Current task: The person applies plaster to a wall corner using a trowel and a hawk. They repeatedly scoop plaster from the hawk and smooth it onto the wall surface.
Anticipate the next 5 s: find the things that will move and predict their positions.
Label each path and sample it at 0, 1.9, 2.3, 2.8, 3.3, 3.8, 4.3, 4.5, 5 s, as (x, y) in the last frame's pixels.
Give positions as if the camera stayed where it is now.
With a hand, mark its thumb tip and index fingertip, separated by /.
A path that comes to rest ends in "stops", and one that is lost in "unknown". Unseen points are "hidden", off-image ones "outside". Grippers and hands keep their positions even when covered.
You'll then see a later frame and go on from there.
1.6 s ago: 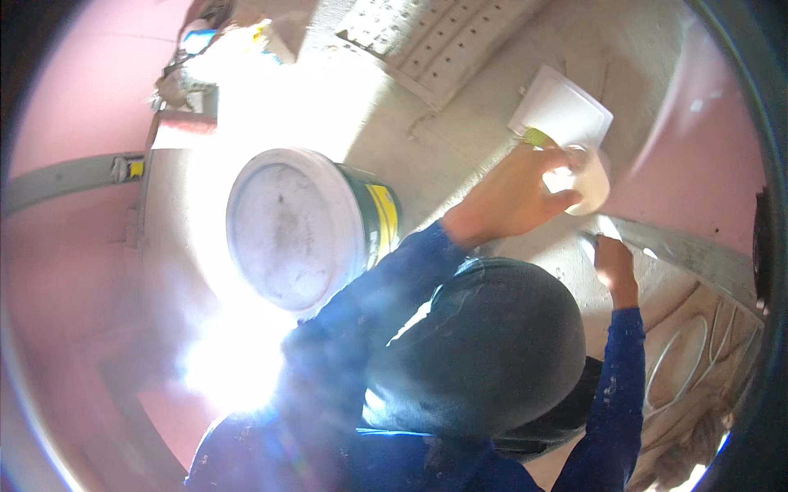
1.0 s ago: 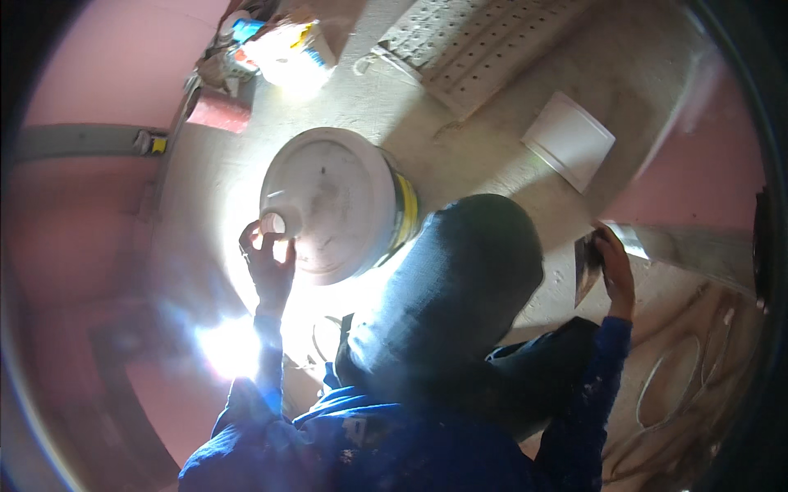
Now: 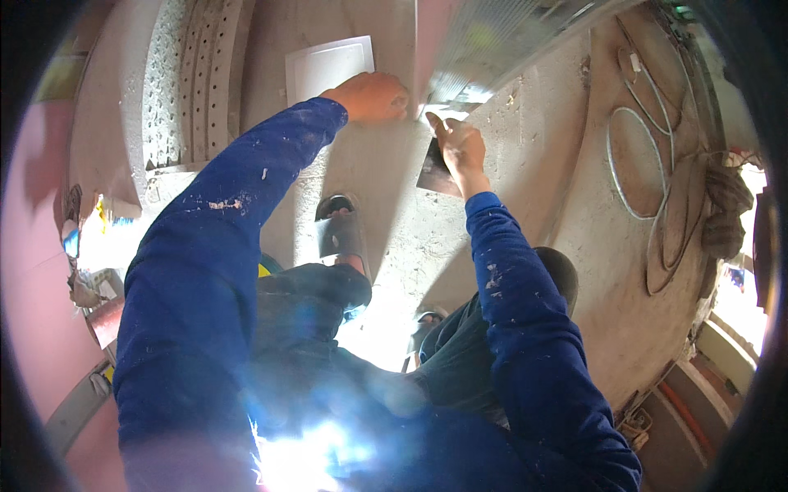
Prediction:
dark rectangular scraper: (437, 170) (433, 149) (432, 156) (430, 158) (430, 162) (422, 165) (423, 165) (421, 167) (436, 176)
left hand: (401, 114)/(397, 102) (424, 114)/(417, 90) (452, 84)/(425, 64) (449, 83)/(419, 64) (444, 84)/(416, 70) (438, 81)/(415, 74) (441, 85)/(417, 73) (443, 83)/(413, 73) (437, 97)/(415, 78)
right hand: (429, 117)/(443, 129) (451, 77)/(447, 92) (434, 99)/(442, 113) (429, 106)/(439, 117) (426, 116)/(441, 122) (421, 123)/(424, 129) (423, 121)/(430, 127) (423, 121)/(431, 127) (423, 132)/(430, 144)

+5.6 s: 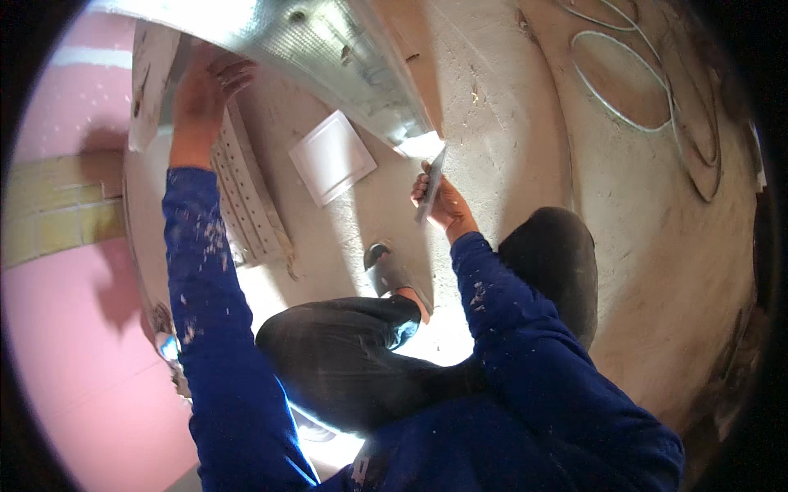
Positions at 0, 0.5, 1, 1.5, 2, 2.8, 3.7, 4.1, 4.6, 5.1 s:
dark rectangular scraper: (431, 184) (368, 151) (392, 166) (390, 170) (390, 149) (398, 163) (370, 171) (409, 186) (450, 192) hidden
left hand: (207, 53)/(233, 42) (275, 46)/(236, 37) (275, 46)/(230, 37) (272, 45)/(228, 35) (274, 45)/(230, 34) (278, 47)/(233, 37) (309, 59)/(278, 61) (254, 96)/(240, 76) (193, 157)/(203, 159) (153, 122)/(153, 126)
right hand: (436, 169)/(423, 167) (389, 149)/(375, 136) (402, 168)/(399, 170) (396, 173)/(389, 179) (381, 157)/(383, 155) (391, 163)/(391, 159) (377, 153)/(366, 157) (425, 179)/(414, 172) (466, 197)/(467, 187) (462, 218)/(464, 216)

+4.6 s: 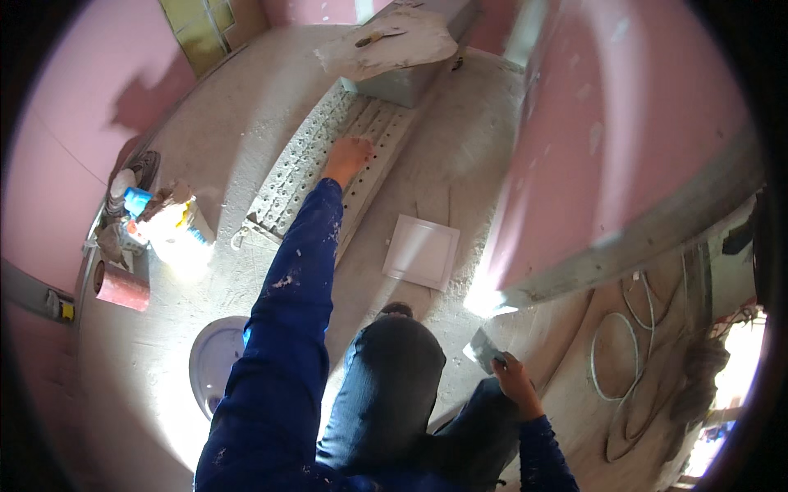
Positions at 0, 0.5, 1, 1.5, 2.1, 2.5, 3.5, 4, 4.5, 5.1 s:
dark rectangular scraper: (484, 352) hidden hidden hidden (468, 349) (484, 315) (575, 377) (611, 396) (595, 363) (486, 322)
wide putty knife with handle: (379, 36) (379, 36) (375, 39) (377, 28) (353, 112) (348, 203) (523, 296) (533, 310) (460, 148) (419, 215)
left hand: (372, 143)/(370, 152) (364, 70)/(355, 69) (365, 52)/(350, 46) (369, 45)/(371, 48) (347, 144)/(352, 122) (309, 230)/(362, 239) (506, 287)/(504, 276) (506, 317)/(505, 283) (445, 155)/(438, 167) (466, 164)/(454, 173)
right hand: (493, 363)/(494, 357) (474, 371)/(473, 370) (473, 372)/(472, 369) (472, 365)/(475, 363) (477, 357)/(478, 360) (507, 314)/(489, 297) (593, 383)/(589, 374) (614, 410)/(598, 399) (584, 375)/(586, 352) (493, 323)/(486, 312)

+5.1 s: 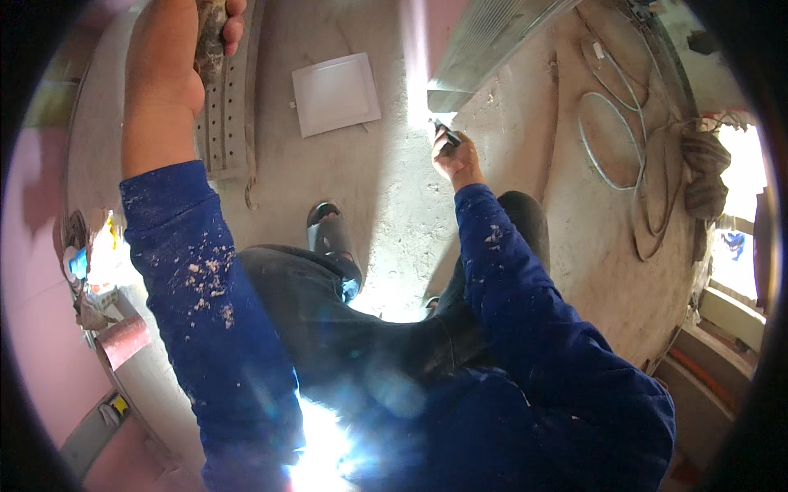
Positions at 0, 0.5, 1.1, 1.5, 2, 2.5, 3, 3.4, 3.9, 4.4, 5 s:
dark rectangular scraper: (445, 133) (453, 110) (446, 115) (443, 122) (450, 111) (448, 127) (451, 111) (421, 149) (406, 124) (413, 138) (444, 152)
wide putty knife with handle: (212, 31) (235, 47) (234, 54) (226, 68) (233, 70) hidden hidden hidden (279, 103) (310, 134) (333, 123)
left hand: outside outside outside outside outside outside outside (265, 11)/(256, 31) (267, 131)/(255, 113) (295, 156)/(287, 141) (323, 148)/(308, 133)
right hand: (454, 131)/(439, 122) (461, 113)/(452, 105) (453, 114)/(446, 105) (454, 120)/(448, 110) (457, 107)/(452, 98) (456, 125)/(446, 115) (461, 113)/(449, 104) (430, 144)/(417, 145) (427, 141)/(397, 123) (442, 178)/(393, 168) (460, 181)/(412, 170)

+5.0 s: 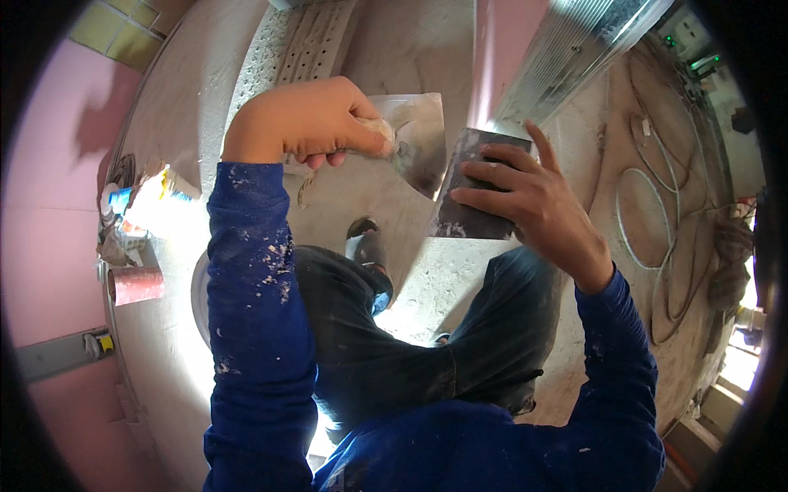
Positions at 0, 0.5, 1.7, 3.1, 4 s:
dark rectangular scraper: (480, 184) (482, 189) (540, 198) (582, 195) (493, 171)
wide putty knife with handle: (398, 139) (415, 139) (468, 120) (429, 64) (329, 82)
left hand: (386, 154)/(376, 143) (396, 140)/(384, 132) (437, 136)/(435, 114) (413, 70)/(409, 64) (431, 24)/(403, 37)
right hand: (490, 213)/(451, 191) (504, 206)/(470, 194) (500, 211)/(544, 161) (582, 219)/(571, 191) (500, 173)/(486, 166)

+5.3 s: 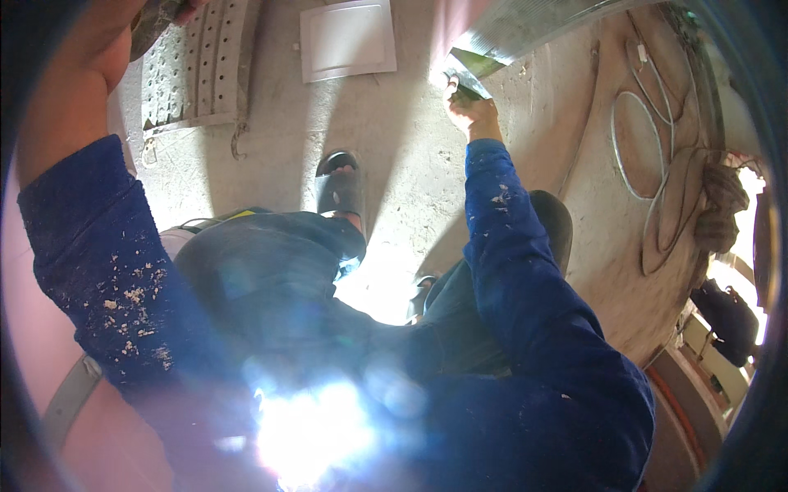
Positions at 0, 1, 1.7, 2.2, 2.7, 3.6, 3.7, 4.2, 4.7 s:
dark rectangular scraper: (465, 80) (474, 69) (478, 75) (479, 80) (472, 102) (440, 60) (428, 51) (383, 68) (409, 72)
wide putty knife with handle: (155, 21) (154, 36) (161, 17) (157, 24) outside (345, 46) (347, 47) (350, 41) (372, 65)
right hand: (477, 84)/(463, 74) (485, 74)/(473, 64) (486, 88)/(474, 74) (486, 91)/(474, 78) (480, 94)/(468, 83) (449, 97)/(435, 55) (445, 94)/(432, 51) (412, 111)/(391, 73) (442, 104)/(419, 67)

